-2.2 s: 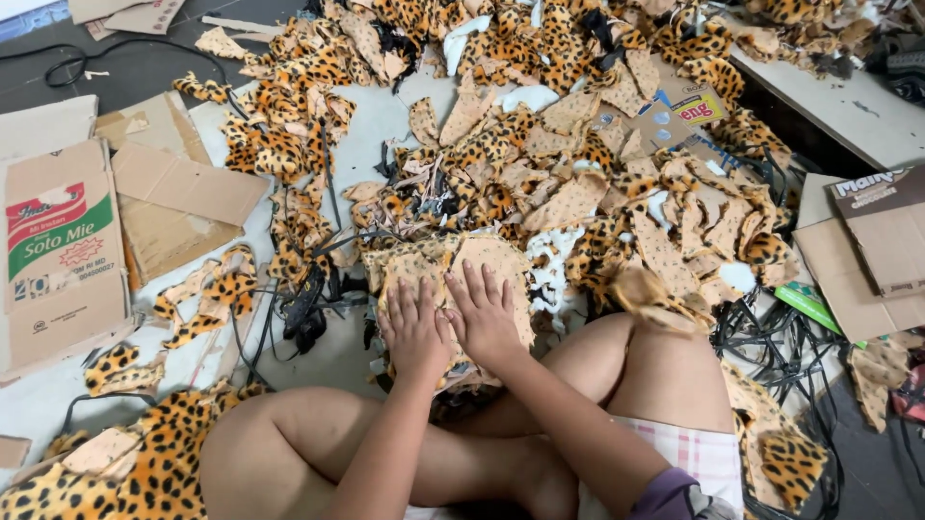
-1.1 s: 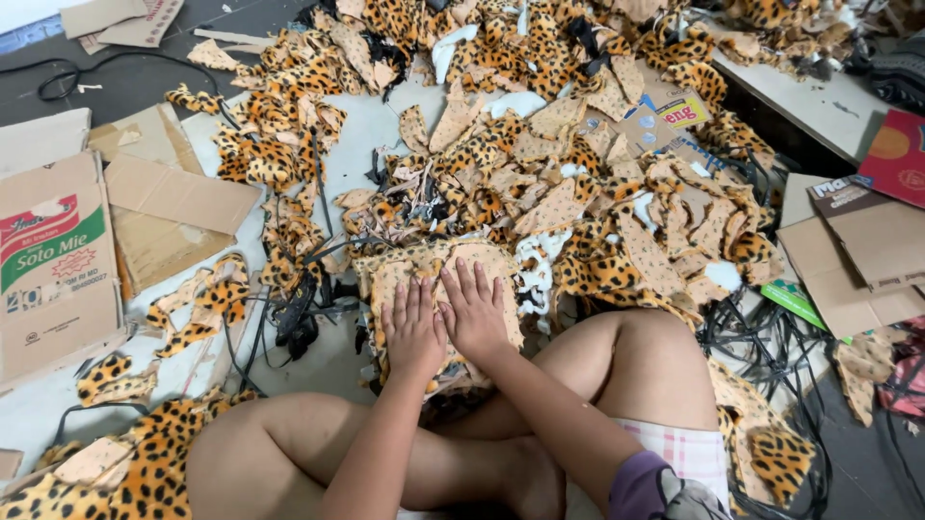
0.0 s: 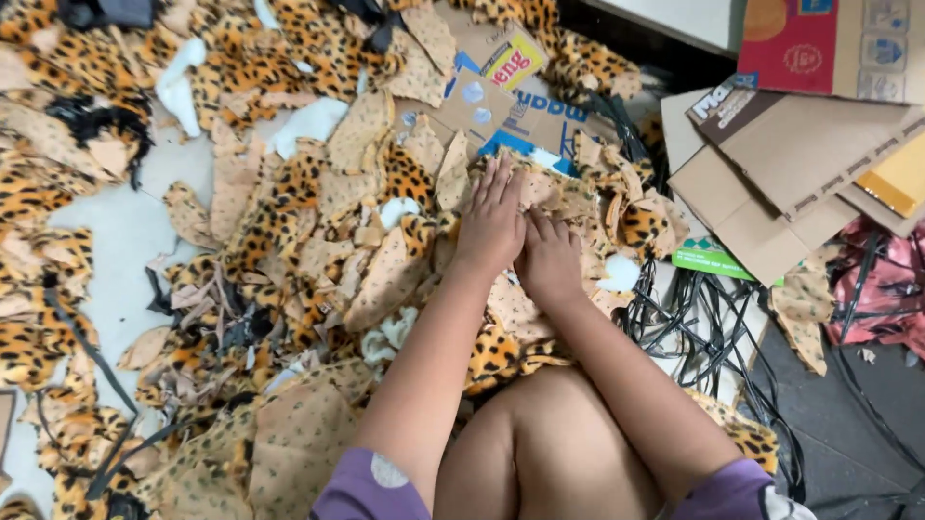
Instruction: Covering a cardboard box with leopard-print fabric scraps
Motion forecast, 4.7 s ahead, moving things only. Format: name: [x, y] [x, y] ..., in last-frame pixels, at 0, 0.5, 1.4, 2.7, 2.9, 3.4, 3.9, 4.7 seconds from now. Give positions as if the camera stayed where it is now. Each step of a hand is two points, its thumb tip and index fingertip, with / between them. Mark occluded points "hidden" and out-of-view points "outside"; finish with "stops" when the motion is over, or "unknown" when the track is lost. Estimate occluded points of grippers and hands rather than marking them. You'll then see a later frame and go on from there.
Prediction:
cardboard piece with blue tape: [541, 133] [531, 135] [542, 78] outside stops
left hand: [517, 215]/[521, 171] [519, 229]/[523, 219] [439, 227]/[425, 203] outside/[214, 494] [277, 511]/[240, 477] outside/[153, 509] [190, 507]/[188, 486] outside
right hand: [514, 247]/[521, 216] [519, 163]/[557, 120] [648, 10]/[694, 38] outside/[211, 512] outside/[226, 508] outside/[240, 490] stops

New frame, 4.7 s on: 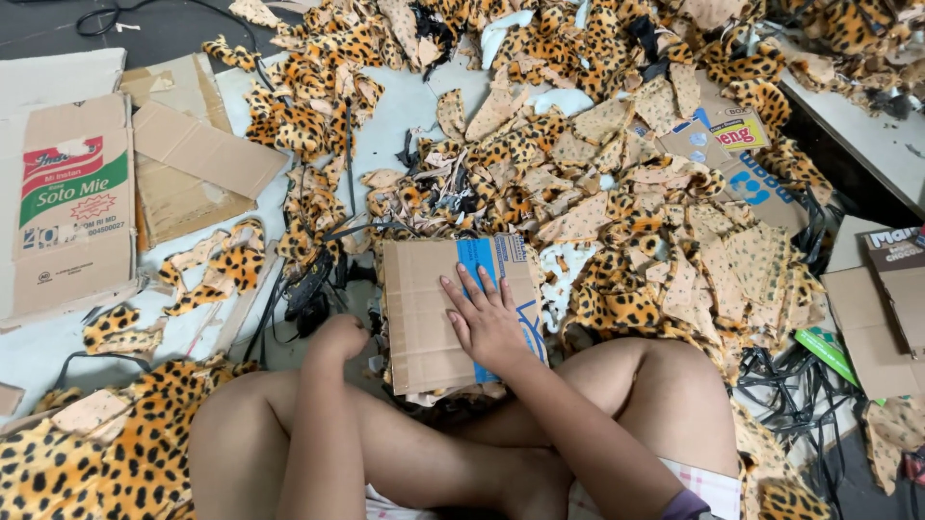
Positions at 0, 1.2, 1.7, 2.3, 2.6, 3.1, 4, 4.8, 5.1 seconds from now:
black plastic strap: [335, 306] [375, 272] [417, 282] [348, 296] [341, 318] stops
left hand: [370, 331]/[364, 329] [412, 302]/[406, 310] [469, 316]/[474, 299] [417, 296]/[388, 265] [431, 306]/[394, 270] [432, 305]/[394, 271] [433, 304]/[390, 270] [457, 317]/[451, 276] [456, 312]/[444, 278]
right hand: [449, 314]/[443, 279] [445, 314]/[438, 279] [450, 320]/[437, 282] [445, 314]/[439, 280] [447, 314]/[462, 263] [446, 314]/[462, 265] [443, 312]/[446, 270] stops

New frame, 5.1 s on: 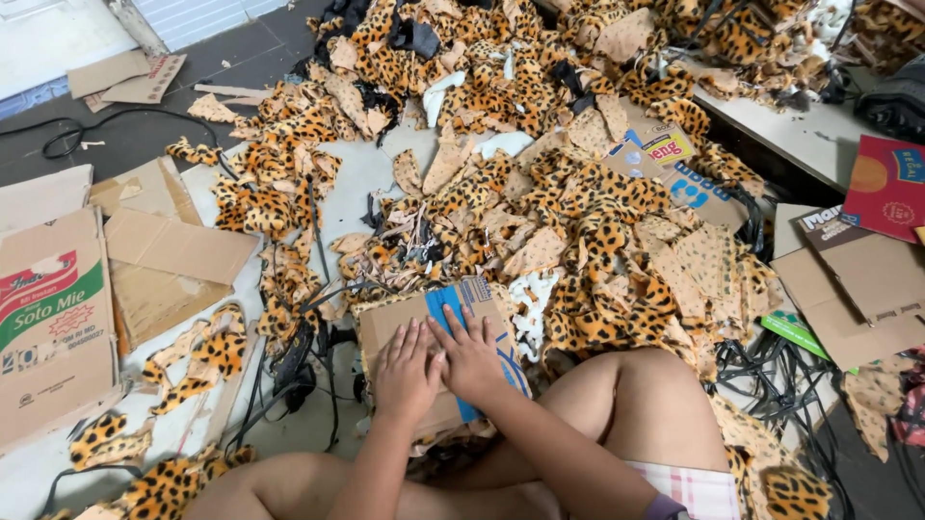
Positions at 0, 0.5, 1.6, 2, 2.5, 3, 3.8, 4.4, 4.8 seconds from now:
wide tapered leopard fabric scrap: hidden hidden [556, 211] [556, 211] [547, 220] [520, 333] [436, 327] [438, 319] [436, 316]
left hand: [441, 357]/[425, 326] [439, 362]/[425, 328] [467, 323]/[455, 298] [532, 298]/[525, 266] [530, 288]/[525, 247] [462, 325]/[462, 319] [383, 340]/[355, 320] [377, 327]/[370, 328] [375, 323]/[371, 325]
right hand: [434, 355]/[428, 317] [435, 358]/[436, 316] [484, 314]/[480, 285] [548, 273]/[549, 260] [559, 262]/[559, 253] [554, 274]/[548, 260] [488, 326]/[486, 317] [483, 322]/[481, 312] [480, 324]/[480, 310]

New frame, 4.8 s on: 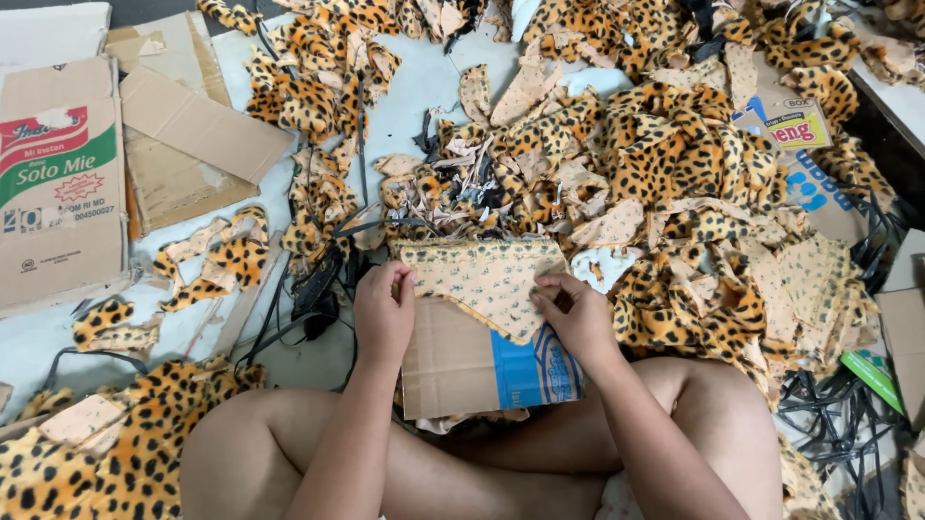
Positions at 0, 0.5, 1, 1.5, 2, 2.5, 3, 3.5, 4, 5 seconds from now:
squarish leopard fabric scrap: hidden hidden hidden [645, 175] [666, 162] [665, 234] [498, 349] [454, 354] [451, 346] [457, 329]
left hand: [413, 273]/[408, 275] [476, 303]/[469, 275] [474, 305]/[464, 280] [613, 254]/[609, 231] [626, 204]/[635, 173] [658, 226]/[652, 226] [470, 318]/[449, 297] [421, 343]/[418, 322] [411, 335]/[411, 331] [486, 351]/[480, 298]
right hand: [533, 299]/[536, 282] [490, 311]/[508, 266] [493, 314]/[502, 270] [622, 211]/[622, 202] [673, 197]/[662, 185] [765, 227]/[748, 176] [535, 320]/[522, 301] [486, 314]/[483, 295] [494, 296]/[493, 272] [478, 333]/[479, 284]

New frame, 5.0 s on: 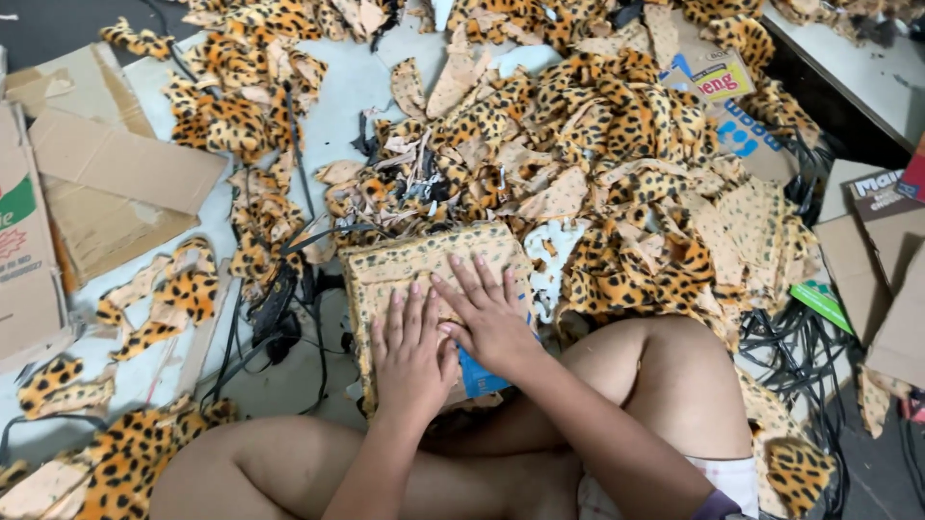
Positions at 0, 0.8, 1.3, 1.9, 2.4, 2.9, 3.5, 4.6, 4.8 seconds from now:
long narrow leopard fabric scrap: hidden hidden hidden [528, 204] [529, 184] [505, 286] [463, 309] [463, 361] [463, 361]
left hand: [449, 343]/[434, 291] [446, 341]/[430, 294] [454, 320]/[434, 282] [548, 209]/[539, 190] [586, 160]/[566, 144] [484, 327]/[473, 316] [388, 339]/[385, 329] [377, 389]/[371, 375] [376, 386]/[372, 373]
right hand: [437, 326]/[430, 277] [439, 326]/[431, 280] [462, 290]/[453, 245] [589, 207]/[590, 185] [604, 193]/[571, 215] [560, 244]/[551, 216] [516, 294]/[510, 268] [532, 356]/[525, 337] [537, 352]/[533, 344]

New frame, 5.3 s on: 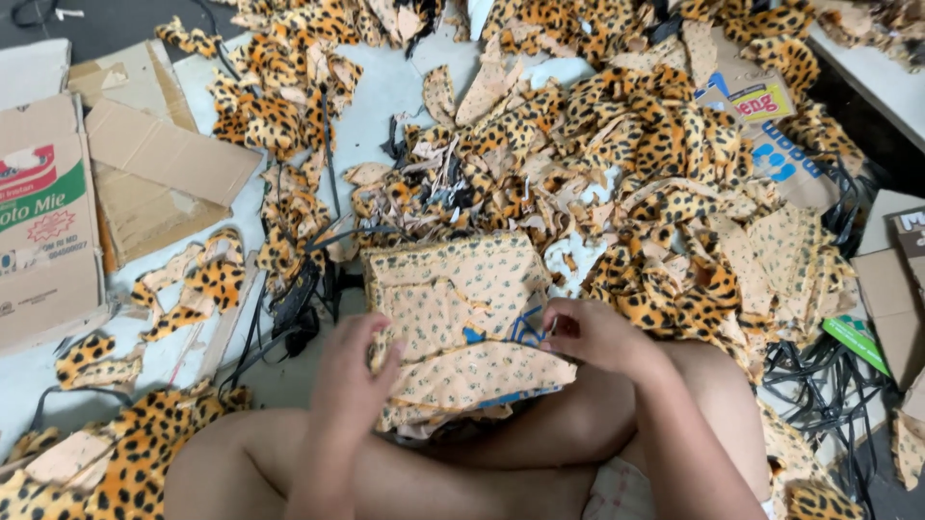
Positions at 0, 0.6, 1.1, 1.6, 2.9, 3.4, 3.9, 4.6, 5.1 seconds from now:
small leopard fabric scrap: hidden hidden hidden hidden [656, 252] [648, 276] [633, 280] [508, 338] [515, 327]
left hand: [403, 348]/[391, 323] [453, 330]/[440, 282] [448, 330]/[436, 286] [449, 328]/[438, 285] [674, 222]/[653, 230] [629, 259]/[632, 255] [599, 283]/[598, 270] [487, 397]/[487, 379] [487, 421]/[481, 387]
right hand: [544, 345]/[543, 338] [457, 342]/[459, 283] [453, 342]/[455, 290] [456, 342]/[458, 289] [677, 254]/[679, 232] [691, 226]/[684, 238] [659, 251]/[657, 228] [522, 292]/[507, 276] [523, 275]/[513, 268]

